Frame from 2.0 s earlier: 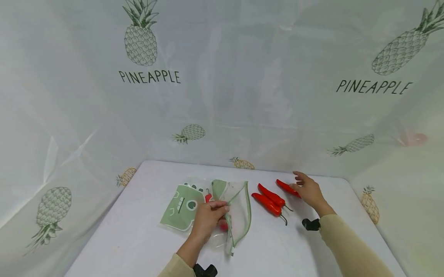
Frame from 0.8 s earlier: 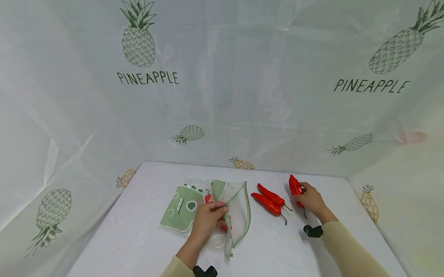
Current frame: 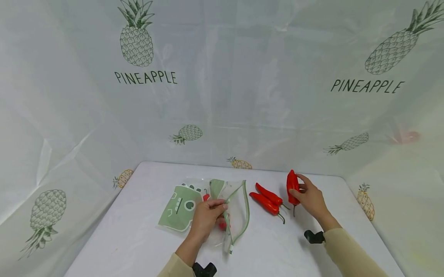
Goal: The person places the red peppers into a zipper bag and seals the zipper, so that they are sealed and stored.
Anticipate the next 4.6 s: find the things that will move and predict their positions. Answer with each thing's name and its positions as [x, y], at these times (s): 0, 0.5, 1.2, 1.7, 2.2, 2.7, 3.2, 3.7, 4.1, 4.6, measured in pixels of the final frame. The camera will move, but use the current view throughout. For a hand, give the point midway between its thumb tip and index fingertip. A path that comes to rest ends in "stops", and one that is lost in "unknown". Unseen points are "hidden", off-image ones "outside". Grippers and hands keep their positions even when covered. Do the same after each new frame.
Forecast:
red pepper: [293, 188] [287, 188] [272, 190] [258, 198] [246, 208] [241, 209] [239, 203] [236, 205] [232, 208] [234, 211]
right hand: [297, 185] [291, 185] [276, 188] [261, 194] [245, 204] [240, 204] [239, 198] [234, 203] [235, 205] [239, 204]

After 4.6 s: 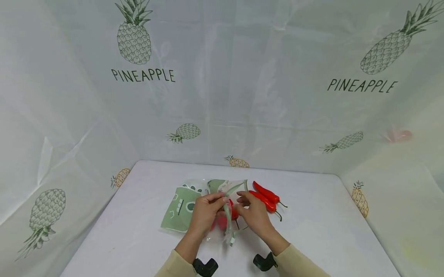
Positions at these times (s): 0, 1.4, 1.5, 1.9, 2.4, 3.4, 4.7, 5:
red pepper: [267, 194] [267, 194] [267, 194] [267, 194] [265, 190] [272, 191] [280, 185] [278, 184]
right hand: [237, 202] [269, 187] [270, 186] [271, 186] [269, 191] [278, 195] [284, 183] [282, 183]

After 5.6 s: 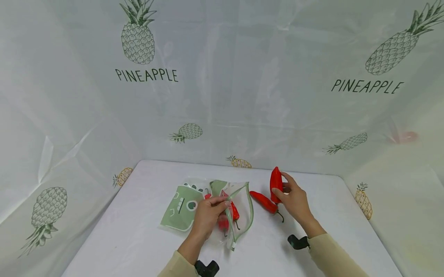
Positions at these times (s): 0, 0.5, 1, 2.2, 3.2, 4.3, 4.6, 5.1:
red pepper: [276, 185] [273, 186] [270, 188] [249, 208] [240, 200] [233, 200] [227, 204] [231, 210]
left hand: [230, 202] [230, 202] [230, 202] [230, 199] [238, 207] [230, 196] stops
right hand: [281, 183] [278, 184] [274, 184] [249, 205] [240, 197] [235, 199] [231, 204] [239, 198]

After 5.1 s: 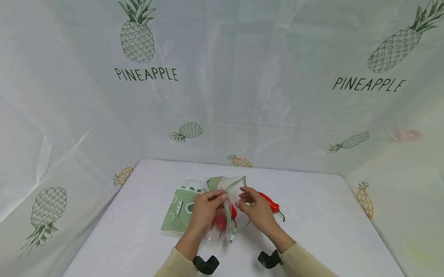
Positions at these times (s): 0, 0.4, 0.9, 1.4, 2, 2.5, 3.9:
right hand: [239, 198] [256, 190] [267, 189] [271, 192] [268, 196] [266, 199] [269, 191]

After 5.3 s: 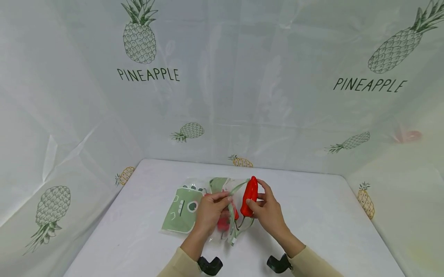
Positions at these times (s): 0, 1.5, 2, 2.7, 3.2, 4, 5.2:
clear zipper bag with green dinosaur print: [208, 208] [202, 210] [201, 211] [203, 212] [204, 211] [220, 199] [243, 186]
red pepper: [250, 197] [232, 210] [230, 213] [230, 213] [230, 221] [245, 208] hidden
left hand: [233, 198] [230, 193] [226, 194] [228, 202] [232, 211] [220, 230] [215, 194]
right hand: [253, 193] [232, 210] [249, 191] [244, 187] [246, 195] [264, 184] [294, 190]

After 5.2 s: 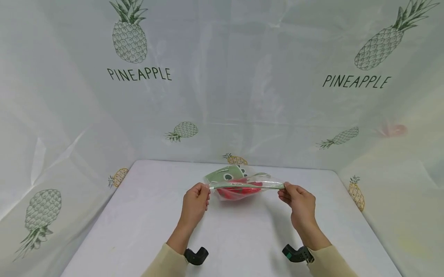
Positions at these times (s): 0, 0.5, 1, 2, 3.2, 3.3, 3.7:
clear zipper bag with green dinosaur print: [237, 183] [235, 188] [233, 193] stops
left hand: [210, 193] [206, 204] [198, 222] [205, 229] stops
right hand: [287, 186] [275, 207] [269, 227] [274, 221] [212, 225] [210, 225] [208, 226]

